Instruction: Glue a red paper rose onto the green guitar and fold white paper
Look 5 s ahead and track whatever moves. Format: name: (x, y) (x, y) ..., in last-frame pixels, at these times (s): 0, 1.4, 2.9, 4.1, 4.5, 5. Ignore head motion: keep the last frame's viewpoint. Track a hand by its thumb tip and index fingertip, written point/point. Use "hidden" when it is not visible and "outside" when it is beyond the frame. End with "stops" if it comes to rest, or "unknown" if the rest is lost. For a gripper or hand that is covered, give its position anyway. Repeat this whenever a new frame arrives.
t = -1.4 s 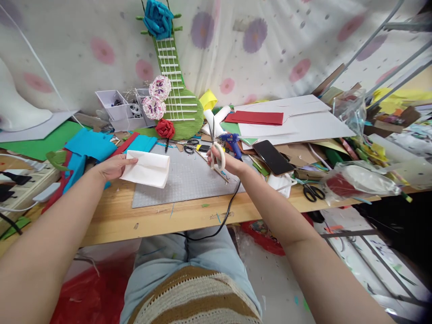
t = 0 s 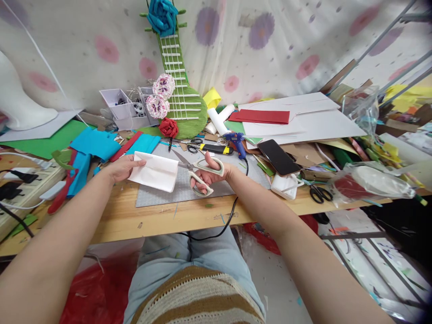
folded white paper stack: (154, 172) (159, 172) (164, 168) (154, 164) stops
large cream-handled scissors: (198, 170) (201, 172) (200, 168) (215, 166) (203, 171) (204, 169)
right hand: (201, 150)/(191, 186) (204, 155)/(201, 188) (206, 150)/(200, 181) (217, 151)/(214, 180) (204, 153)/(197, 187) (203, 151)/(197, 186)

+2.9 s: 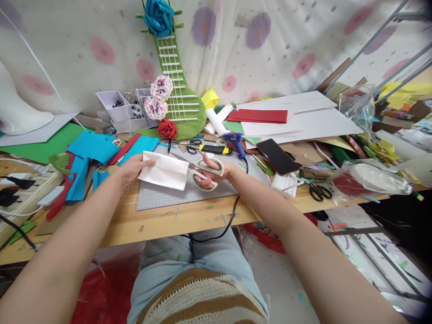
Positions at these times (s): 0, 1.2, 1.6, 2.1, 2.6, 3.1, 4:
folded white paper stack: (164, 170) (154, 166) (153, 165) (152, 168) (150, 171) (153, 173) (166, 172)
large cream-handled scissors: (200, 169) (215, 167) (204, 172) (204, 170) (210, 172) (207, 171) (205, 174)
left hand: (158, 163)/(157, 161) (147, 158)/(146, 157) (145, 160)/(145, 157) (145, 162)/(146, 158) (144, 163)/(145, 160) (147, 165)/(148, 162) (159, 164)/(158, 162)
right hand: (206, 151)/(201, 182) (217, 152)/(214, 182) (203, 155)/(198, 189) (203, 152)/(198, 188) (208, 155)/(207, 188) (205, 153)/(202, 189) (210, 157)/(205, 192)

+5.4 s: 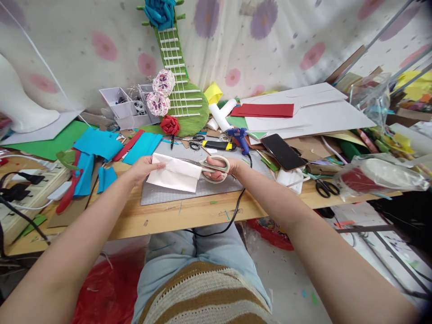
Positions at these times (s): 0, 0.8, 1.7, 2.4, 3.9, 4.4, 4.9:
large cream-handled scissors: (209, 167) (206, 171) (205, 167) (199, 164) (213, 158) stops
left hand: (168, 166)/(166, 164) (169, 168)/(168, 166) (171, 168)/(170, 166) (177, 170)/(176, 168) (170, 169)/(166, 165) (164, 175)/(165, 165) (164, 176)/(164, 165)
right hand: (205, 156)/(208, 176) (208, 154)/(204, 184) (200, 155)/(201, 177) (192, 150)/(181, 177) (180, 174)/(172, 158) (178, 158)/(174, 153) (175, 161)/(172, 155)

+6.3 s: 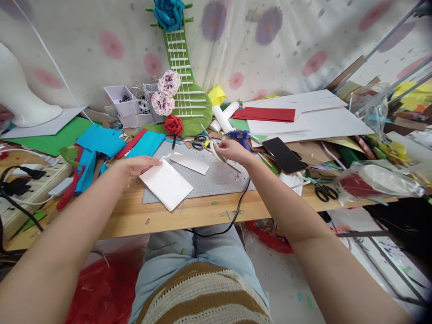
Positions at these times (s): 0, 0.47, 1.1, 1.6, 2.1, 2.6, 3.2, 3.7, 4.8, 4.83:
large cream-handled scissors: (221, 156) (192, 165) (183, 166) (182, 166) (193, 160) (219, 158) (220, 157) (215, 152) (223, 158) (223, 158)
narrow white paper strip: (190, 163) (190, 163) (190, 163) (190, 163) (190, 163) (190, 163) (195, 165) (186, 148) (123, 147) (123, 147)
left hand: (166, 166)/(165, 167) (167, 166)/(165, 168) (168, 167)/(167, 169) (169, 166)/(169, 169) (167, 166)/(166, 168) (168, 161)/(163, 166) (187, 166)/(193, 158) (181, 153)/(181, 148) (162, 176)/(157, 165) (162, 176)/(157, 165)
right hand: (212, 151)/(217, 154) (188, 173)/(195, 174) (172, 166)/(189, 176) (171, 165)/(188, 176) (183, 160)/(196, 169) (218, 162)/(226, 153) (220, 157)/(220, 149) (215, 151)/(213, 149) (177, 185)/(175, 169) (178, 184)/(175, 169)

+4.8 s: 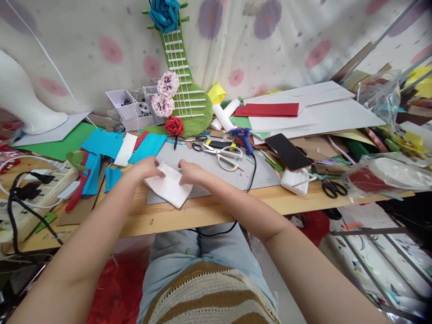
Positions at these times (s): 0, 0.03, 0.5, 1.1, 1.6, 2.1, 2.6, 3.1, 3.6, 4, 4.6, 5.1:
folded white paper stack: (169, 184) (169, 184) (174, 170) (155, 165) (155, 165) (155, 165) (155, 165) (155, 165) (155, 165) (155, 165) (155, 165) (148, 163)
thin white paper sheet: hidden hidden hidden hidden hidden hidden hidden hidden hidden (160, 158) (161, 160) (179, 130)
left hand: (165, 176)/(159, 166) (165, 176)/(160, 166) (169, 164)/(168, 155) (152, 148)/(148, 135) (153, 178)/(152, 171) (152, 178)/(155, 174) (154, 176)/(155, 175) (152, 178)/(154, 174) (154, 176)/(154, 176) (149, 155)/(147, 154) (160, 145)/(161, 143) (178, 164)/(169, 146)
right hand: (180, 186)/(177, 170) (180, 185)/(177, 169) (185, 170)/(182, 162) (185, 164)/(182, 156) (187, 165)/(185, 164) (187, 165)/(185, 163) (187, 165)/(185, 164) (187, 165)/(185, 164) (187, 165)/(185, 164) (191, 160)/(187, 157) (167, 154)/(166, 142) (194, 142)/(193, 143)

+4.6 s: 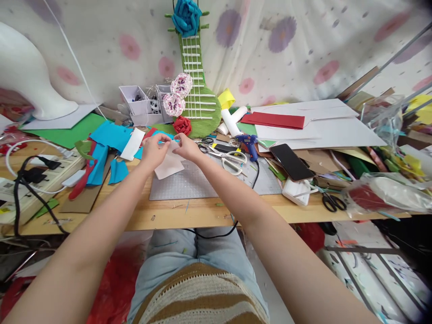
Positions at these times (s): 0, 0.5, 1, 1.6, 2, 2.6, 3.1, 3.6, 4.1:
folded white paper stack: (169, 168) (157, 158) (153, 158) stops
large cream-handled scissors: (230, 160) (230, 160) (230, 160) (230, 160) (230, 160) (228, 163) (215, 162) (181, 153) (176, 152)
thin white paper sheet: (167, 157) (188, 130) (193, 173) (193, 174) (193, 174) (196, 175) (195, 174) (194, 177) (193, 177)
left hand: (168, 143)/(169, 141) (183, 163)/(176, 145) (177, 174)/(184, 164) (166, 161)/(168, 160) (177, 169)/(173, 167) (181, 171)/(176, 162) (178, 169)/(173, 162) (179, 170)/(174, 169) (178, 168)/(171, 160)
right hand: (173, 152)/(174, 140) (201, 143)/(200, 144) (211, 174)/(204, 176) (213, 174)/(206, 175) (218, 179)/(202, 176) (229, 166)/(233, 160) (205, 163)/(210, 160) (186, 168)/(186, 159) (184, 167)/(182, 158)

